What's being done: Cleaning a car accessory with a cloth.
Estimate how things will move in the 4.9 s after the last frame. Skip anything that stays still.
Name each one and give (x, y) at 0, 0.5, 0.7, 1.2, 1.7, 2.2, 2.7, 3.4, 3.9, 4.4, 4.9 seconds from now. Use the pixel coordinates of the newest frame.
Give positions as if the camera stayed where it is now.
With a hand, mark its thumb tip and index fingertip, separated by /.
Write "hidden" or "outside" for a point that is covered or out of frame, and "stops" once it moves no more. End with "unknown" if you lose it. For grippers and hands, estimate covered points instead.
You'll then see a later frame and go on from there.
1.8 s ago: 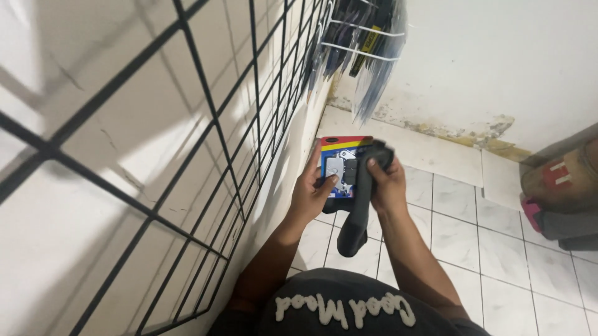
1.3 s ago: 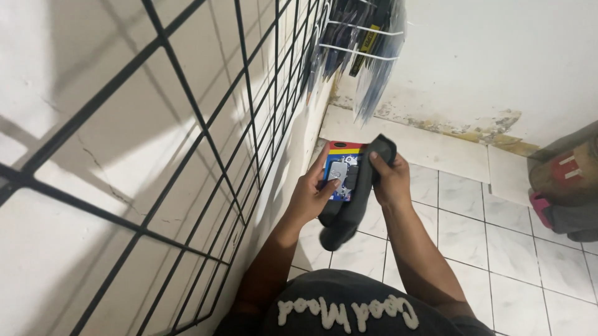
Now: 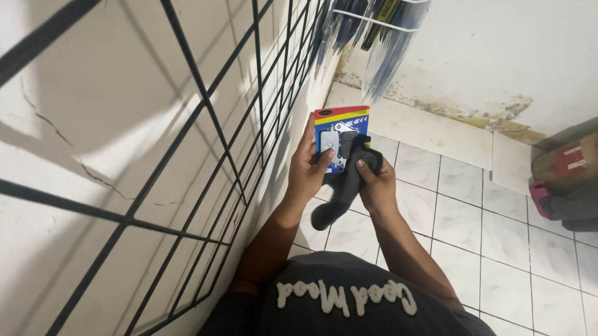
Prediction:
blue brake pad package: (341, 140) (348, 151) (344, 145) (340, 141) (333, 136) (327, 132) (337, 137) (338, 134) (328, 133) (343, 139) (342, 140)
black and yellow cloth: (349, 182) (367, 172) (357, 179) (345, 187) (347, 180) (349, 173) (349, 175) (354, 177) (351, 173) (354, 175) (348, 181)
left hand: (333, 151)/(311, 113) (344, 161)/(328, 122) (336, 154)/(314, 119) (335, 153)/(309, 119) (331, 150)/(298, 117) (327, 149)/(289, 120) (337, 157)/(298, 126) (337, 153)/(299, 120) (329, 154)/(286, 128) (340, 160)/(304, 129) (337, 157)/(309, 121)
right hand: (356, 161)/(361, 160) (376, 132)/(379, 138) (358, 154)/(362, 155) (351, 160)/(355, 159) (355, 149)/(361, 146) (368, 174)/(359, 161) (345, 160)/(378, 136) (376, 150)/(377, 144) (375, 179)/(351, 152) (359, 154)/(380, 146) (359, 154)/(368, 139)

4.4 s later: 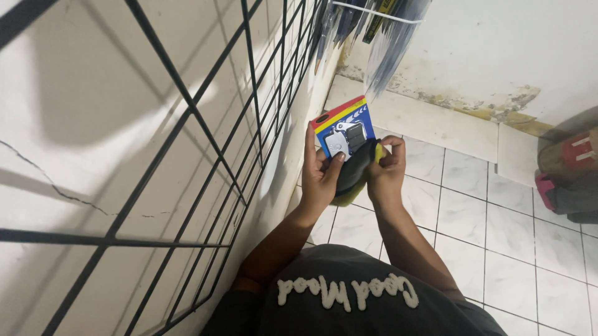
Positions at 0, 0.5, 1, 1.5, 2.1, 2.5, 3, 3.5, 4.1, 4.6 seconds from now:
blue brake pad package: (345, 135) (344, 137) (360, 148) (352, 139) (352, 142) (352, 155) (360, 136) (347, 143) (350, 145) (352, 145)
black and yellow cloth: (356, 172) (350, 178) (366, 174) (352, 172) (355, 173) (360, 185) (358, 176) (350, 192) (353, 179) (359, 177)
left hand: (341, 157)/(305, 125) (339, 154)/(310, 117) (348, 161)/(333, 121) (343, 150)/(330, 119) (340, 153)/(330, 121) (342, 164)/(341, 136) (340, 154)/(320, 119) (335, 153)/(316, 124) (339, 157)/(319, 125) (342, 157)/(319, 120)
right hand: (361, 151)/(382, 142) (361, 150)/(370, 135) (382, 136)/(393, 120) (360, 149)/(363, 146) (382, 150)/(363, 153) (380, 154)/(383, 153) (383, 146)/(384, 144) (367, 165)/(369, 156) (372, 154)/(371, 155) (377, 143)/(379, 147)

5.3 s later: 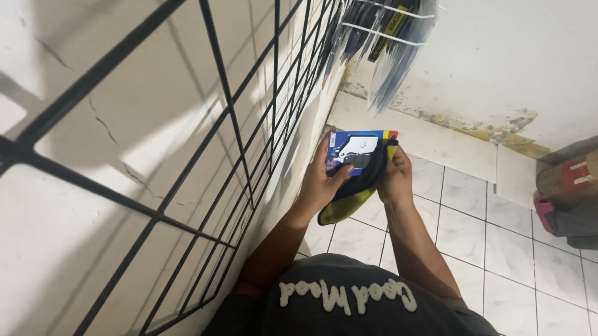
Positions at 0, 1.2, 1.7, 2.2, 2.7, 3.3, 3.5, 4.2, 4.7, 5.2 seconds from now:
blue brake pad package: (361, 153) (353, 144) (354, 147) (362, 148) (366, 153) (368, 155) (370, 156) (369, 153) stops
left hand: (354, 164)/(333, 125) (345, 158)/(322, 126) (344, 161)/(324, 126) (350, 164)/(337, 129) (357, 171)/(349, 138) (358, 171)/(351, 140) (359, 172)/(352, 141) (365, 175)/(348, 134) (353, 168)/(342, 137) (346, 163)/(340, 130)
right hand: (378, 147)/(379, 150) (372, 155)/(366, 153) (367, 159)/(366, 157) (358, 153)/(370, 139) (373, 144)/(381, 137) (374, 147)/(381, 140) (374, 149)/(383, 140) (378, 148)/(383, 136) (362, 179)/(373, 149) (368, 174)/(374, 150)

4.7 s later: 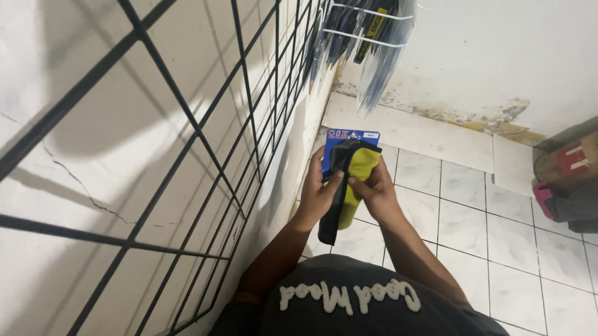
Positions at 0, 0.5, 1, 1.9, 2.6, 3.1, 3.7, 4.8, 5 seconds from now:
blue brake pad package: (350, 157) (351, 157) (362, 154) (358, 153) (358, 152) (363, 152) (359, 156) (350, 151) (350, 151)
black and yellow cloth: (349, 185) (353, 182) (360, 179) (354, 174) (364, 172) (367, 173) (362, 180) (354, 193) (359, 184)
left hand: (340, 173)/(328, 143) (332, 169)/(324, 136) (345, 182)/(342, 146) (342, 185)/(339, 148) (343, 186)/(341, 151) (347, 189)/(349, 156) (348, 185)/(349, 154) (333, 166)/(321, 132) (342, 174)/(322, 134)
right hand: (351, 182)/(360, 153) (357, 178)/(361, 153) (351, 181)/(374, 142) (348, 175)/(365, 148) (361, 171)/(367, 155) (359, 169)/(369, 152) (365, 162)/(365, 151) (366, 177)/(364, 167) (360, 177)/(363, 168)

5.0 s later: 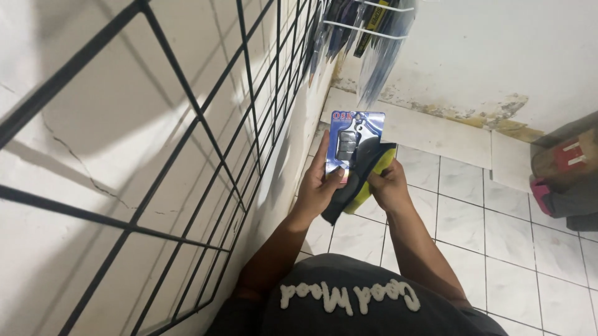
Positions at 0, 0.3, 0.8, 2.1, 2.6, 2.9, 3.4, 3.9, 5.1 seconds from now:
blue brake pad package: (353, 145) (357, 143) (360, 142) (360, 143) (353, 143) (356, 145) (353, 147) (353, 159) (349, 150)
left hand: (344, 168)/(325, 127) (348, 175)/(330, 138) (347, 175)/(338, 143) (348, 178)/(340, 146) (340, 169)/(323, 131) (346, 169)/(326, 132) (339, 167)/(319, 130) (338, 171)/(342, 139) (341, 165)/(313, 128)
right hand: (362, 171)/(365, 162) (359, 168)/(369, 157) (363, 164)/(367, 154) (370, 159)/(367, 149) (361, 169)/(369, 159) (375, 159)/(378, 159) (375, 159)/(375, 154) (382, 159)/(381, 158) (357, 164)/(364, 155)

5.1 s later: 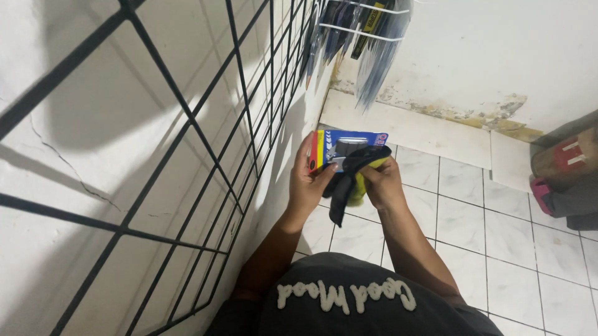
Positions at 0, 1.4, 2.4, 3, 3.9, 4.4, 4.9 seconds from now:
left hand: (339, 167)/(310, 131) (345, 169)/(338, 153) (336, 167)/(313, 131) (336, 170)/(320, 133) (329, 166)/(311, 133) (335, 166)/(319, 142) (337, 170)/(326, 149)
right hand: (355, 165)/(361, 156) (364, 162)/(363, 154) (375, 157)/(369, 156) (376, 157)/(371, 157) (372, 172)/(371, 166) (361, 170)/(369, 159) (378, 156)/(375, 158)

